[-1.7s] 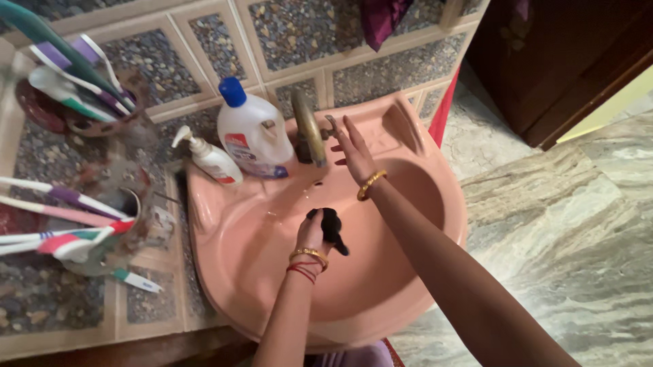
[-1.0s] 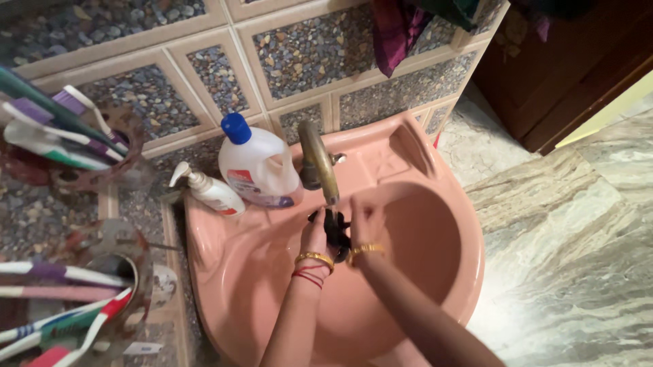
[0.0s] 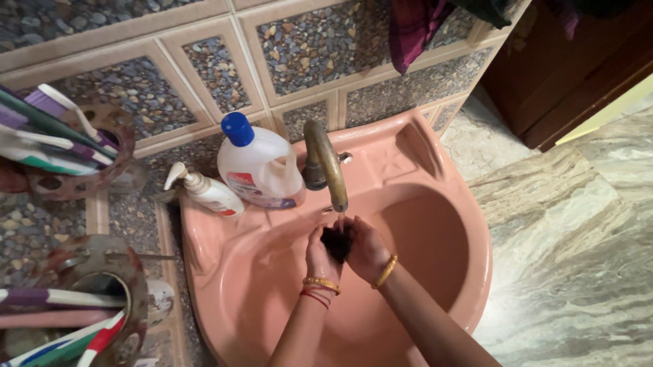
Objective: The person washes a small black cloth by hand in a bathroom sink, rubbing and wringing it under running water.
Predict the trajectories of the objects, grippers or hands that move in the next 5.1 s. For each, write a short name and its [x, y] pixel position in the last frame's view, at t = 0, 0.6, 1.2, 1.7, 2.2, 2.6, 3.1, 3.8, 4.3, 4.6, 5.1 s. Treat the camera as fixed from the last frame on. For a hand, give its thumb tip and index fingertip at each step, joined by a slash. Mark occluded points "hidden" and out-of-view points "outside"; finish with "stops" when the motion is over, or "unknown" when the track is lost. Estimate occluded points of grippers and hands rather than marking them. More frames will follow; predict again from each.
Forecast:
small black cloth: [336, 242] [349, 240] [344, 259] [340, 260] [340, 269] [340, 275] [340, 283] [310, 332] outside outside [265, 363]
left hand: [319, 227]/[327, 226] [339, 213]/[352, 224] [326, 228]/[338, 245] [350, 268]/[338, 240] [324, 248]/[337, 245] [328, 247]/[334, 241] [326, 278]/[325, 283] [275, 332]/[272, 332] outside outside outside/[247, 366]
right hand: [353, 219]/[337, 219] [349, 166]/[352, 167] [353, 218]/[345, 226] [347, 238]/[336, 254] [331, 241]/[327, 264] [333, 239]/[327, 257] [361, 246]/[345, 263] [321, 303]/[322, 306] [258, 346]/[267, 329] outside/[247, 347] outside/[242, 358]

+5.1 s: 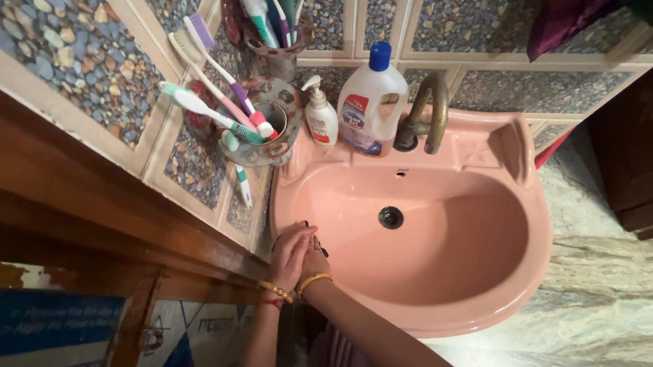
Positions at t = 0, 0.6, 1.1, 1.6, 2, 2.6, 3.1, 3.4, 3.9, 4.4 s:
small black cloth: [318, 246] [322, 254] [333, 265] hidden hidden hidden [389, 317] [397, 320] [424, 326] [439, 324]
left hand: [305, 235]/[313, 230] [318, 255]/[326, 255] [333, 272]/[341, 272] [365, 299]/[363, 295] [387, 316]/[387, 310] [414, 336]/[412, 318] [439, 352]/[433, 325] [453, 357]/[443, 325] outside/[470, 327] outside/[487, 329]
right hand: [291, 268]/[295, 243] [298, 270]/[298, 251] [312, 287]/[310, 273] [329, 313]/[332, 297] [352, 326]/[354, 316] [373, 339]/[370, 323] [391, 348]/[386, 327] [405, 351]/[398, 327] [433, 364]/[423, 344] [447, 360]/[438, 338]

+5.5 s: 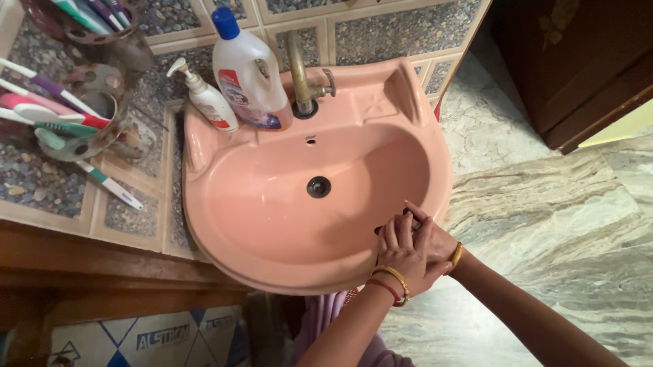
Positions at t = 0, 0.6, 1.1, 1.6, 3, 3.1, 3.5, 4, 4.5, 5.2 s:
small black cloth: [402, 222] [415, 202] [423, 183] [440, 157] [452, 163] [453, 164] [450, 174] [446, 190] [437, 212] [387, 224]
left hand: [447, 267]/[426, 217] [456, 255]/[441, 204] [459, 241]/[453, 190] [477, 214]/[469, 165] [476, 197]/[474, 198] [475, 198]/[474, 199] [473, 209]/[470, 209] [471, 225]/[463, 224] [463, 245]/[451, 246] [445, 256]/[431, 257]
right hand: [400, 259]/[385, 235] [408, 243]/[397, 217] [414, 226]/[403, 199] [428, 205]/[419, 166] [428, 197]/[439, 179] [427, 198]/[439, 181] [421, 210]/[436, 194] [419, 221]/[431, 212] [408, 243]/[425, 228] [397, 245]/[410, 243]

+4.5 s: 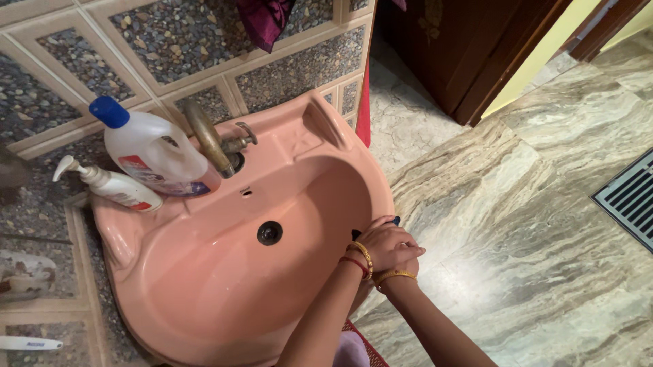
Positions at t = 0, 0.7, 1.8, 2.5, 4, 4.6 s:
small black cloth: [390, 223] [347, 254] hidden [353, 239] [260, 242] [253, 219]
left hand: [422, 253]/[412, 255] [409, 271]/[398, 273] [376, 271]/[371, 258] [385, 279]/[368, 234] [239, 233]/[253, 232] [239, 207]/[247, 207]
right hand: [375, 260]/[385, 239] [365, 269]/[376, 262] [353, 280]/[358, 264] [357, 274]/[357, 241] [261, 188]/[264, 168] [240, 123]/[237, 118]

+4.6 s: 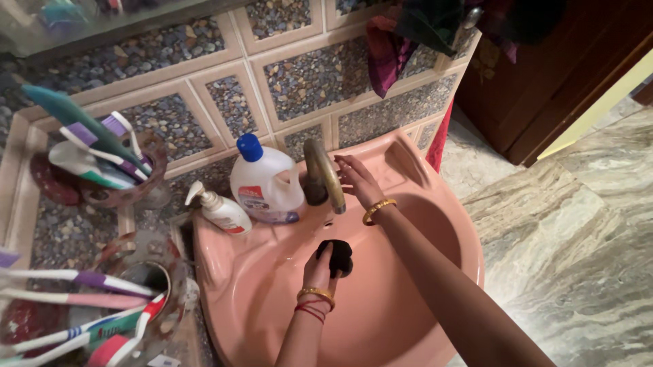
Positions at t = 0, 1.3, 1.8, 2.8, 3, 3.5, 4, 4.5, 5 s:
small black cloth: [340, 258] [344, 246] hidden hidden [339, 251] [341, 261] [344, 271] [346, 280] [364, 276]
left hand: [328, 245]/[332, 245] [327, 224]/[337, 232] [338, 232]/[337, 232] [340, 244]/[342, 251] [344, 261]/[333, 249] [333, 245]/[343, 257] [317, 252]/[331, 257] [334, 276]/[332, 281] [335, 272]/[342, 276]
right hand: [345, 167]/[337, 160] [354, 236]/[343, 238] [341, 199]/[343, 194] [333, 241]/[319, 251] [342, 242]/[323, 252] [335, 251]/[327, 261] [329, 250]/[319, 268] [361, 272]/[356, 273] [383, 278]/[384, 263]

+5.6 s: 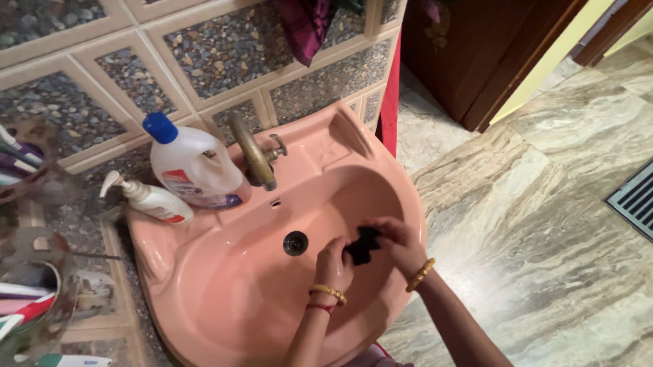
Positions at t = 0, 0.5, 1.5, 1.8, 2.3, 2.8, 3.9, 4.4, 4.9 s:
small black cloth: [363, 245] [414, 218] [392, 196] [396, 212] [397, 228] [397, 247] [381, 279] [368, 289] [374, 314]
left hand: [348, 252]/[351, 241] [403, 233]/[407, 224] [422, 203]/[426, 174] [424, 223]/[432, 196] [419, 236]/[421, 229] [413, 261]/[416, 252] [387, 297]/[392, 288] [374, 307]/[378, 298] [361, 323]/[365, 313]
right hand: [379, 240]/[369, 222] [434, 218]/[443, 200] [400, 195]/[409, 191] [405, 206]/[420, 202] [403, 223]/[425, 215] [400, 246]/[435, 236] [378, 281]/[423, 269] [379, 285]/[407, 271] [360, 305]/[385, 282]

